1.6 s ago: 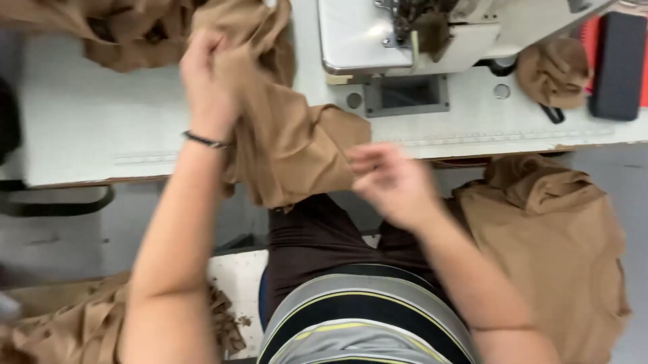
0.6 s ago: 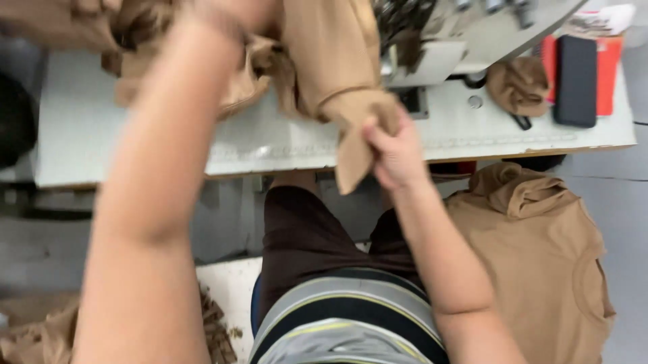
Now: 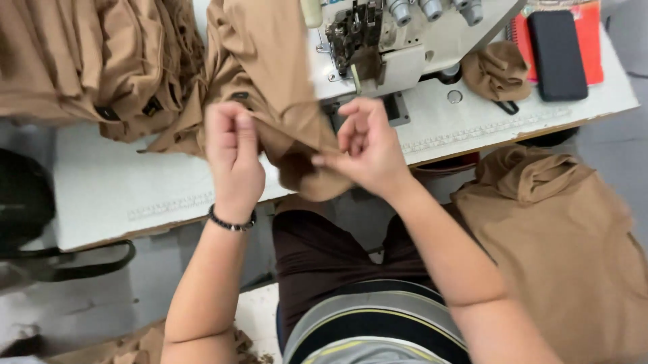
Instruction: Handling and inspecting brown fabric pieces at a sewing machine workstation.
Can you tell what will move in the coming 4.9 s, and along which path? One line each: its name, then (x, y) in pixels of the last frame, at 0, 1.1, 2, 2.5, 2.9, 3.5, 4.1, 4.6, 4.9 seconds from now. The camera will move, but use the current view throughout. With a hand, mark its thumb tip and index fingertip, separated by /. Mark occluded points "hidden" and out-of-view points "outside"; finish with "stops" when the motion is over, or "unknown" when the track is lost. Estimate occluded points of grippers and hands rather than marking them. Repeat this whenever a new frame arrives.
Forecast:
brown shirt: (258, 86) (253, 95) (258, 113) (256, 118) (256, 118) (256, 118) (256, 118) (256, 118) (270, 77)
brown ribbed collar band: (498, 69) (498, 69) (455, 90) (354, 170) (361, 180) (341, 182) (335, 189) (332, 134) (329, 139)
left hand: (250, 117)/(257, 117) (333, 72)/(338, 74) (390, 114)/(377, 95) (347, 154)/(353, 148) (364, 189)/(360, 168) (344, 187)/(343, 175) (343, 187)/(347, 179) (331, 111)/(331, 110) (327, 140)/(329, 129)
right hand: (315, 160)/(346, 114) (354, 113)/(349, 78) (502, 71)/(486, 68) (376, 167)/(378, 131) (363, 184)/(375, 160) (356, 174)/(349, 145) (345, 187)/(352, 155) (334, 130)/(343, 147) (333, 121)/(353, 117)

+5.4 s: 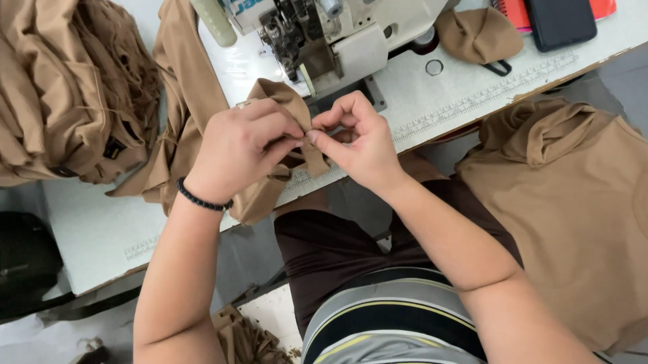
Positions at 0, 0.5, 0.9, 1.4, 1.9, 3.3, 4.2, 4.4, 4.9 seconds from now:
brown shirt: (197, 121) (197, 130) (185, 137) (189, 135) (189, 137) (160, 158) (235, 116) (236, 120) (227, 140)
brown ribbed collar band: (309, 152) (303, 168) (304, 173) (309, 175) (305, 173) (288, 148) (282, 68) (283, 69) (278, 65)
left hand: (295, 143)/(293, 139) (282, 172)/(290, 175) (285, 165)/(288, 172) (292, 163)/(290, 171) (304, 162)/(297, 160) (276, 147)/(256, 150) (260, 37)/(243, 43) (257, 36)/(241, 36) (261, 23)/(243, 24)
right hand: (311, 135)/(330, 121) (312, 164)/(330, 154) (313, 169)/(332, 165) (316, 168)/(334, 170) (308, 178)/(339, 164) (326, 140)/(305, 150) (299, 71)/(318, 63) (298, 68)/(314, 65) (298, 73)/(308, 74)

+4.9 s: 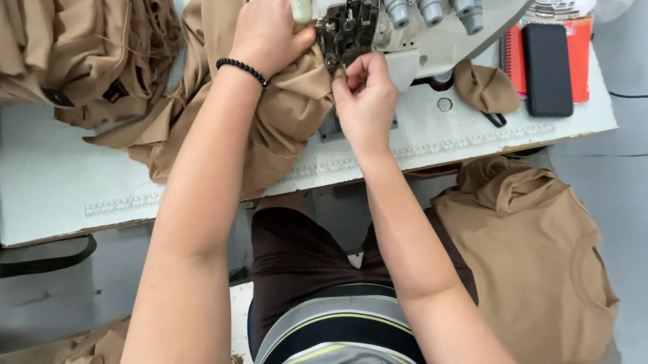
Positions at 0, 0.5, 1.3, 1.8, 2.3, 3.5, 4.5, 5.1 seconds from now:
brown shirt: (263, 116) (255, 141) (252, 146) (222, 96) (217, 103) (226, 93) (282, 126) (300, 152)
brown ribbed collar band: (319, 63) (312, 56) (299, 80) (322, 92) (324, 106) (317, 108) (276, 60) (300, 85)
left hand: (310, 21)/(293, 16) (301, 68)/(296, 73) (273, 90)/(287, 59) (302, 82)/(303, 74) (306, 90)/(291, 69) (301, 77)/(290, 63) (162, 39)/outside (258, 76)/(256, 21)
right hand: (340, 75)/(352, 78) (338, 89)/(332, 56) (310, 104)/(309, 84) (329, 130)/(324, 122) (343, 133)/(333, 124) (315, 143)/(326, 138) (318, 82)/(326, 78) (318, 117)/(330, 89)

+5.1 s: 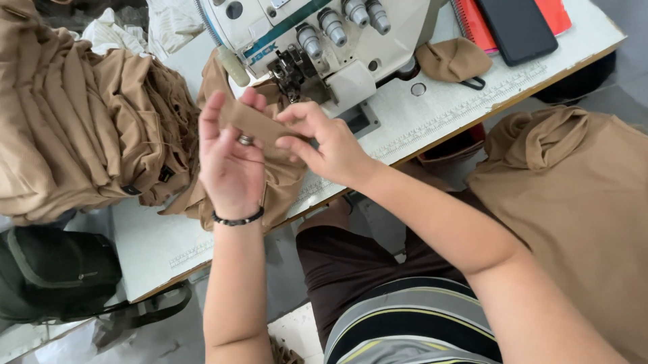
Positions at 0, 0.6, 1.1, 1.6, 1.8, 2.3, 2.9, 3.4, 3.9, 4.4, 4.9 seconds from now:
brown shirt: (273, 172) (220, 153) (258, 177) (258, 186) (260, 184) (265, 191) (246, 148) (255, 140) (256, 138) (250, 142) (243, 145)
brown ribbed collar band: (258, 123) (301, 139) (294, 117) (268, 127) (272, 130) (283, 128) (312, 141) (304, 143) stops
left hand: (226, 129)/(216, 93) (291, 125)/(277, 111) (269, 173)/(266, 170) (265, 155)/(244, 147) (261, 148)/(259, 144) (286, 153)/(285, 148) (310, 190)/(304, 190) (304, 195)/(302, 195) (315, 190)/(314, 194) (314, 199)/(311, 200) (324, 186)/(314, 189)
right hand: (278, 141)/(279, 118) (310, 180)/(324, 179) (305, 134)/(312, 142) (267, 124)/(266, 121) (285, 143)/(278, 132) (290, 171)/(288, 151) (320, 195)/(335, 195) (311, 128)/(319, 120) (301, 124)/(302, 131) (307, 131)/(311, 136) (309, 125)/(327, 117)

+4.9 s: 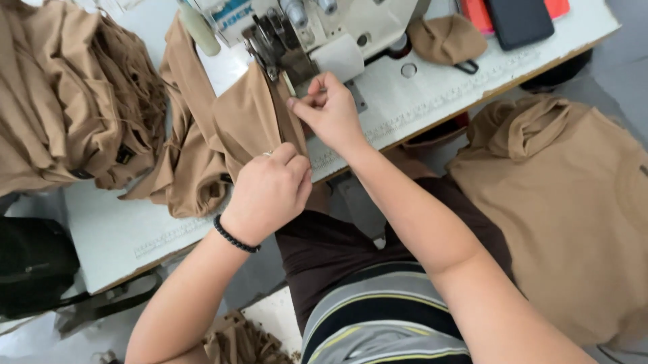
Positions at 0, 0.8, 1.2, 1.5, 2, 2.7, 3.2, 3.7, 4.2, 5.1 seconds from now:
brown shirt: (218, 126) (218, 128) (221, 122) (220, 125) (219, 125) (203, 122) (238, 169) (224, 160) (225, 162) (245, 158)
brown ribbed collar band: (290, 121) (291, 121) (279, 116) (282, 116) (284, 108) (275, 100) (286, 117) (288, 110) (287, 114) (294, 119)
left hand: (309, 175)/(298, 177) (305, 166)/(300, 165) (289, 157)/(290, 157) (293, 161)/(293, 160) (300, 154)/(295, 155) (273, 141)/(274, 144) (258, 142)/(260, 126) (235, 104)/(235, 102) (242, 110)/(240, 104) (257, 132)/(259, 119)
right hand: (293, 105)/(312, 97) (288, 108)/(306, 102) (283, 138)/(276, 136) (294, 114)/(285, 124) (286, 103)/(290, 124) (286, 133)/(279, 111) (302, 169)/(306, 156) (294, 142)/(296, 133) (291, 153)/(303, 164) (313, 172)/(337, 182)

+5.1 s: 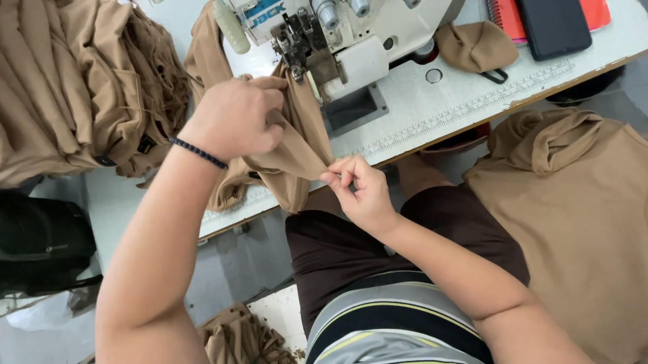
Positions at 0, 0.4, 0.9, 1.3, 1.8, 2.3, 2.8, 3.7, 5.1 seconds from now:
brown shirt: (258, 157) (249, 136) (232, 124) (238, 130) (231, 136) (225, 143) (230, 141) (224, 142) (216, 159)
brown ribbed collar band: (309, 121) (295, 96) (297, 118) (305, 126) (307, 119) (298, 116) (297, 113) (279, 98) (257, 72)
left hand: (271, 132)/(274, 119) (253, 77)/(249, 84) (282, 173)/(284, 174) (310, 182)/(312, 186) (319, 182)/(318, 181) (301, 171)/(304, 169) (317, 172)/(320, 164) (310, 147)/(310, 141) (303, 103)/(306, 95)
right hand: (324, 175)/(347, 187) (315, 133)/(327, 144) (322, 121)/(326, 136) (322, 99)/(332, 98) (308, 104)/(326, 95) (304, 135)/(299, 136) (305, 112)/(314, 130) (317, 114)/(313, 113) (418, 85)/(425, 77)

